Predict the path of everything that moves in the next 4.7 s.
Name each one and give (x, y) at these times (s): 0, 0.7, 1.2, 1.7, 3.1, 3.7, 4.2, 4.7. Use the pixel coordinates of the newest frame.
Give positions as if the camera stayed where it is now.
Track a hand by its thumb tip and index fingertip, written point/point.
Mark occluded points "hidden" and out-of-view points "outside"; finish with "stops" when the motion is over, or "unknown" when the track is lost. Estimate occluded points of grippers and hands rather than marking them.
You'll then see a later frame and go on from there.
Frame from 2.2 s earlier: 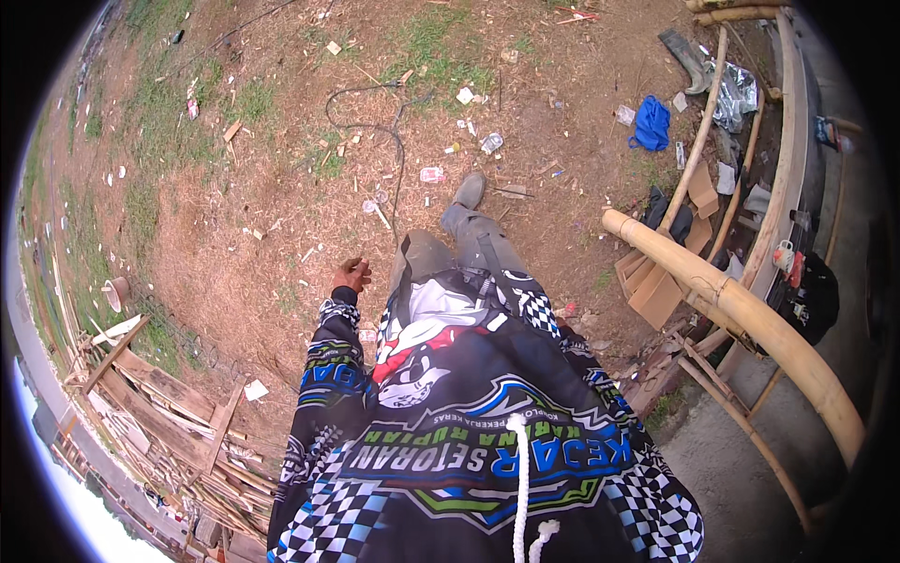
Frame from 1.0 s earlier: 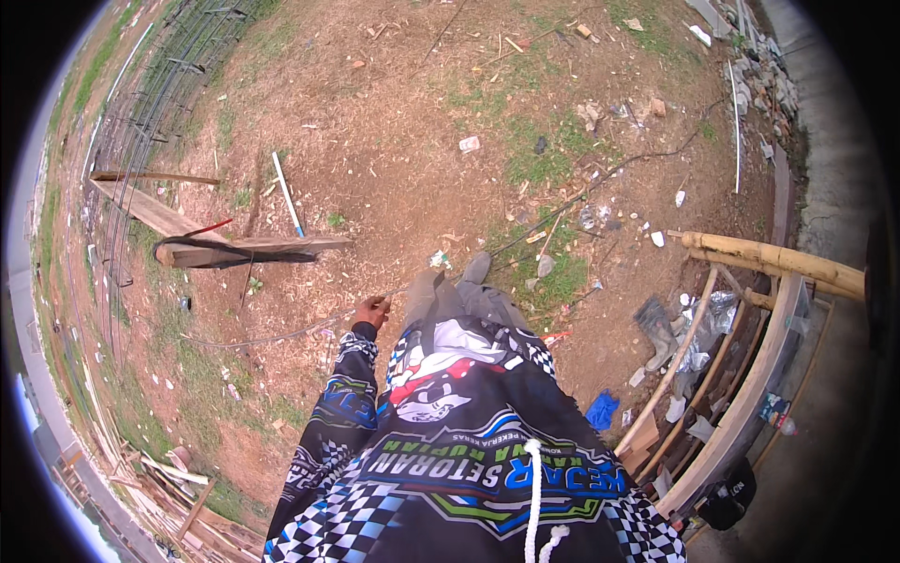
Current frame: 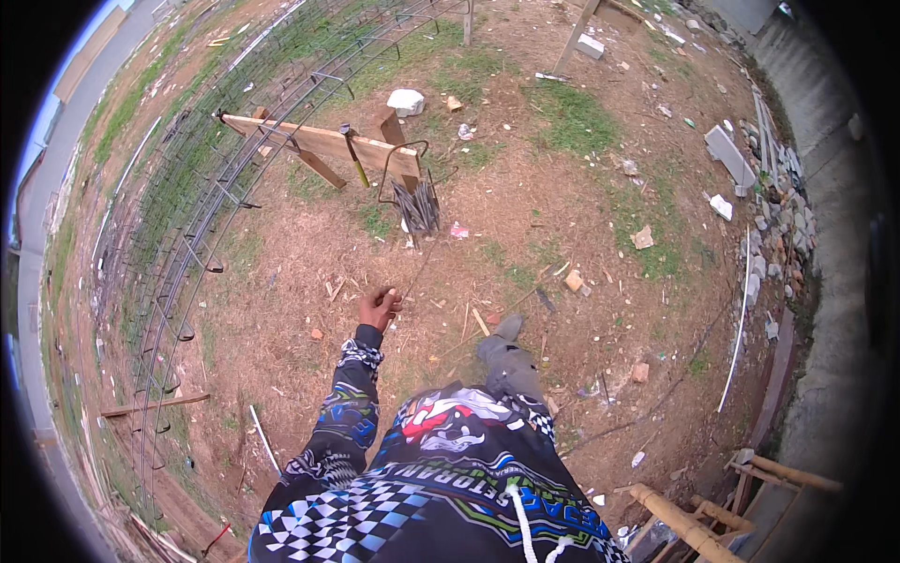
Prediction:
green-handled pliers: (354, 155) (344, 156) outside (649, 23) outside outside outside outside
bundle of steel stirrups: hidden (644, 210) (636, 179) (684, 38) outside outside outside outside
left hand: (386, 288)/(386, 285) (312, 161)/(304, 179) outside (658, 21)/(657, 29) outside outside outside outside
right hand: (534, 458)/(537, 464) (642, 217)/(641, 224) (639, 175)/(635, 185) (688, 42)/(683, 45) outside outside outside outside

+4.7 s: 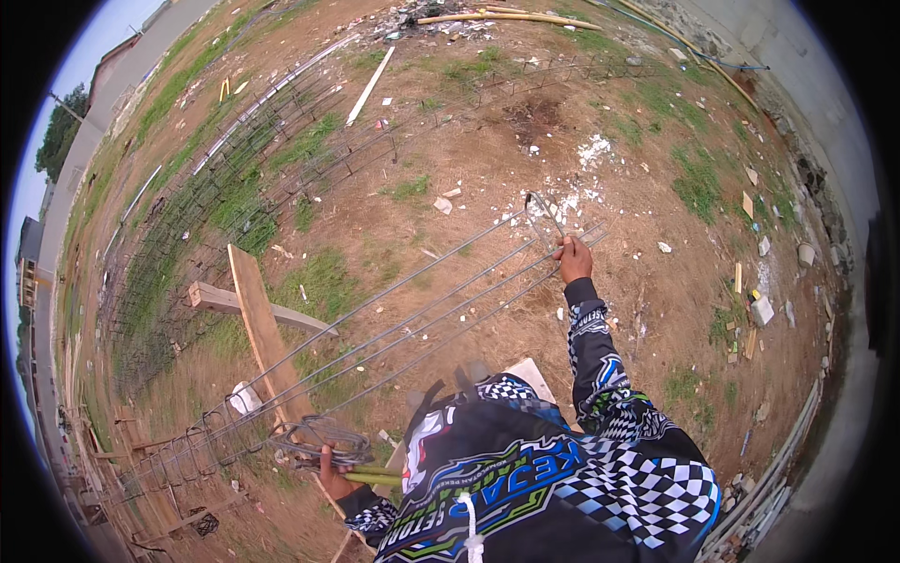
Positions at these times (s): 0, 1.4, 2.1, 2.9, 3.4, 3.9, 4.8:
green-handled pliers: (352, 473) (340, 508) (329, 436) (376, 412) (364, 446) (365, 451) (396, 415)
bundle of steel stirrups: (321, 441) (296, 479) (321, 384) (376, 357) (343, 397) (348, 409) (379, 372)
rectangular steel stirrup: (544, 225) (285, 395) stops
rectangular steel stirrup: hidden hidden hidden (402, 341) (498, 259) (620, 220) (450, 296)
left hand: (320, 447)/(327, 444) (319, 481)/(312, 478) (330, 412)/(324, 396) (393, 396)/(388, 386) (360, 419)/(353, 409) (351, 422)/(342, 414) (392, 377)/(393, 373)
right hand: (570, 238)/(562, 244) (308, 464)/(316, 459) (351, 385)/(352, 391) (411, 341)/(410, 351) (524, 269)/(519, 278) (611, 228)/(615, 231) (448, 322)/(452, 312)

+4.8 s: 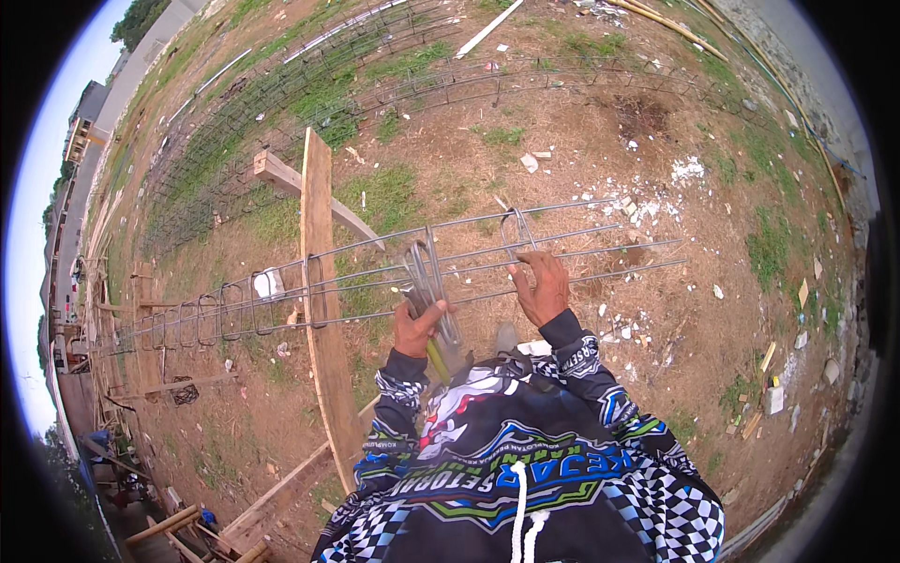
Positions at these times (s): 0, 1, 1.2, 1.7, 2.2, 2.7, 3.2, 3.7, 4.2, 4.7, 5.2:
green-handled pliers: (429, 342) (414, 342) (414, 348) (403, 353) (455, 325) (441, 295) (527, 259) (553, 273) (537, 275) (530, 283) (505, 284)
bundle of steel stirrups: (429, 293) (411, 289) (407, 296) (391, 304) (452, 269) (435, 272) (517, 259) (541, 280) (528, 285) (521, 289) (496, 287)
rectangular steel stirrup: hidden (685, 237) (637, 212) (530, 242) (527, 249) stops
left hand: (441, 303)/(442, 299) (414, 294)/(414, 292) (412, 306)/(412, 303) (403, 310)/(404, 308) (465, 278)/(467, 280) (421, 252)/(420, 250) (319, 319)/(280, 296) (322, 327)/(282, 294) (323, 311)/(319, 309) (310, 293)/(310, 293) (300, 285)/(309, 293)
right hand: (514, 268)/(520, 261) (679, 237)/(675, 239) (639, 219)/(634, 217) (532, 254)/(541, 236) (463, 297)/(460, 291) (449, 328)/(461, 303) (518, 290)/(525, 273) (542, 291)/(546, 284) (521, 301)/(533, 283) (514, 305)/(524, 289) (491, 312)/(499, 299)

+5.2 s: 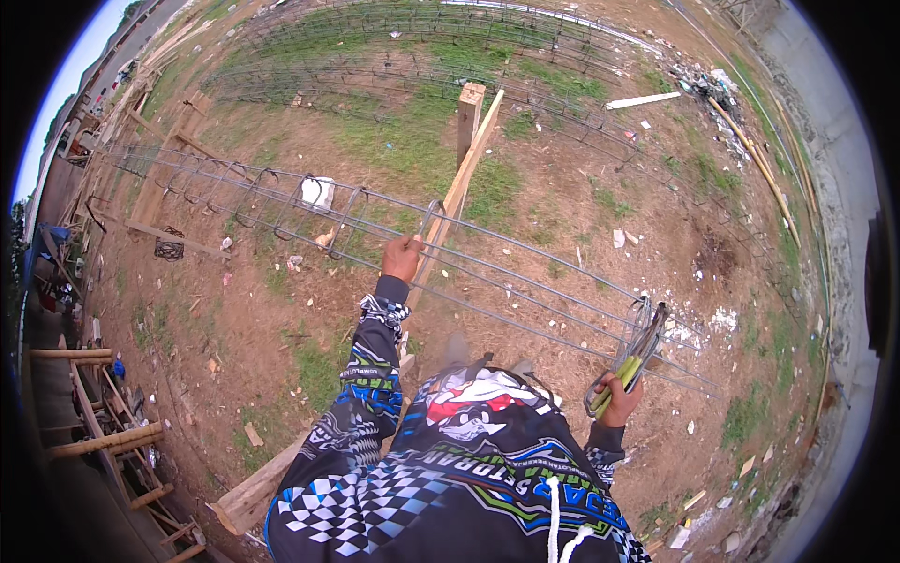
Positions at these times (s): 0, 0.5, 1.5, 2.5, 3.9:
green-handled pliers: (634, 362) (635, 366) (621, 368) (648, 382) (662, 394)
bundle of steel stirrups: (626, 360) (623, 366) (614, 363) (641, 379) (654, 391)
rectangular steel stirrup: (426, 235) (408, 231) (421, 241) (426, 249) (426, 249)
rectangular steel stirrup: (630, 332) (630, 332) (630, 332) (630, 332) (506, 285)
left hand: (416, 237)/(417, 249) (396, 231)/(398, 241) (419, 251)/(417, 247) unknown
right hand: (612, 378)/(619, 369) (613, 380)/(619, 374) (602, 381)/(609, 372) (628, 396)/(637, 385) (645, 410)/(652, 400)

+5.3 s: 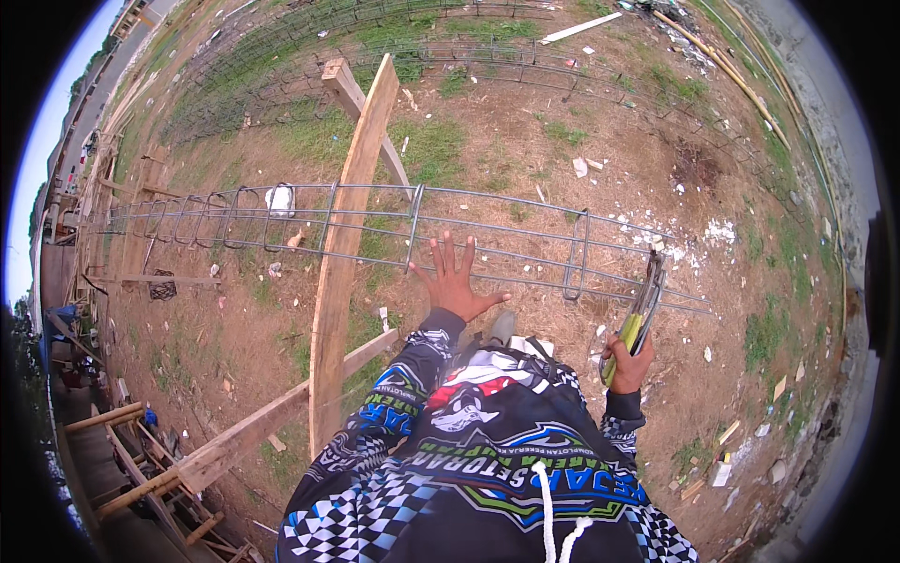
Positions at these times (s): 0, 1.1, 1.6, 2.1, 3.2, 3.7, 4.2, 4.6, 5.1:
green-handled pliers: (636, 321) (639, 347) (634, 342) (630, 337) (484, 307) (444, 312) (461, 310) (464, 313) (458, 319)
bundle of steel stirrups: (640, 310) (650, 339) (647, 331) (645, 325) (496, 268) (462, 286) (476, 291) (478, 294) (465, 296)
rectangular steel stirrup: (578, 255) (578, 258) (524, 244) stops
left hand: (504, 296)/(465, 236) (578, 270)/(570, 277) (537, 264)/(534, 265) (522, 261)/(515, 260) (491, 281)/(501, 273) (447, 281)/(452, 269) (467, 284)/(469, 272) stops
right hand: (614, 340)/(624, 328) (618, 362)/(627, 354) (614, 355)/(623, 348) (612, 354)/(621, 346) (558, 314)/(608, 278) unknown

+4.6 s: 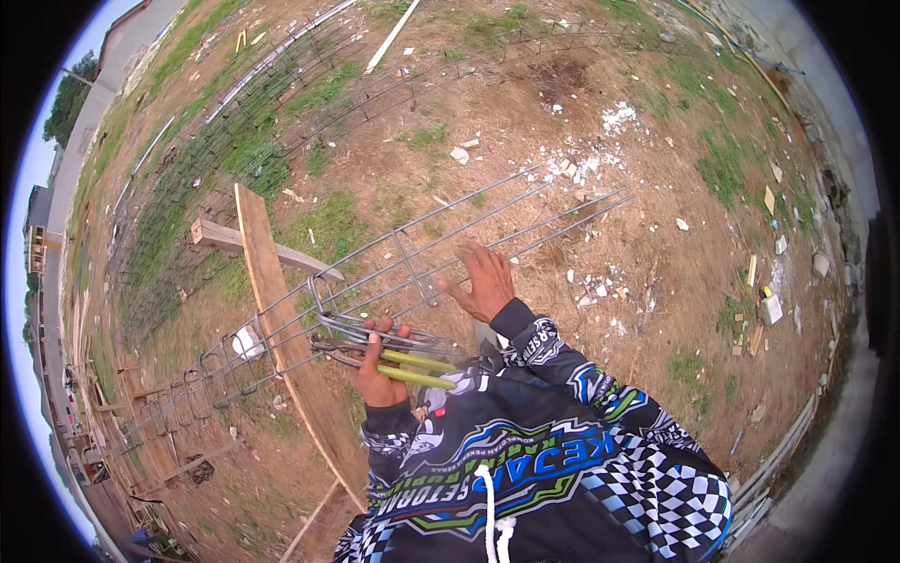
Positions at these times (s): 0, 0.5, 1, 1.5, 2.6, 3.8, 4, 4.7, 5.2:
green-handled pliers: (384, 360) (388, 366) (377, 367) (370, 370) (377, 376) (385, 389) (385, 394) (370, 417) (353, 433)
bundle of steel stirrups: (385, 338) (380, 345) (393, 360) (387, 360) (386, 365) (394, 378) (392, 383) (372, 407) (351, 421)
rectangular steel stirrup: hidden (377, 335) (537, 198) (634, 193) (495, 234) (496, 229) stops
left hand: (372, 337)/(369, 324) (375, 342)/(374, 327) (358, 344)/(364, 335) (350, 349)/(353, 340) (361, 355)/(364, 348) (368, 372)/(370, 365) (367, 377)/(370, 370) (354, 402)/(355, 396) (335, 422)/(337, 416)
right hand: (437, 293)/(458, 256) (414, 354)/(426, 349) (572, 244)/(552, 244) (636, 204)/(625, 208) (507, 258)/(513, 250) (511, 256)/(515, 248) (511, 249)/(515, 245) (416, 276)/(428, 275) (404, 284)/(416, 282)

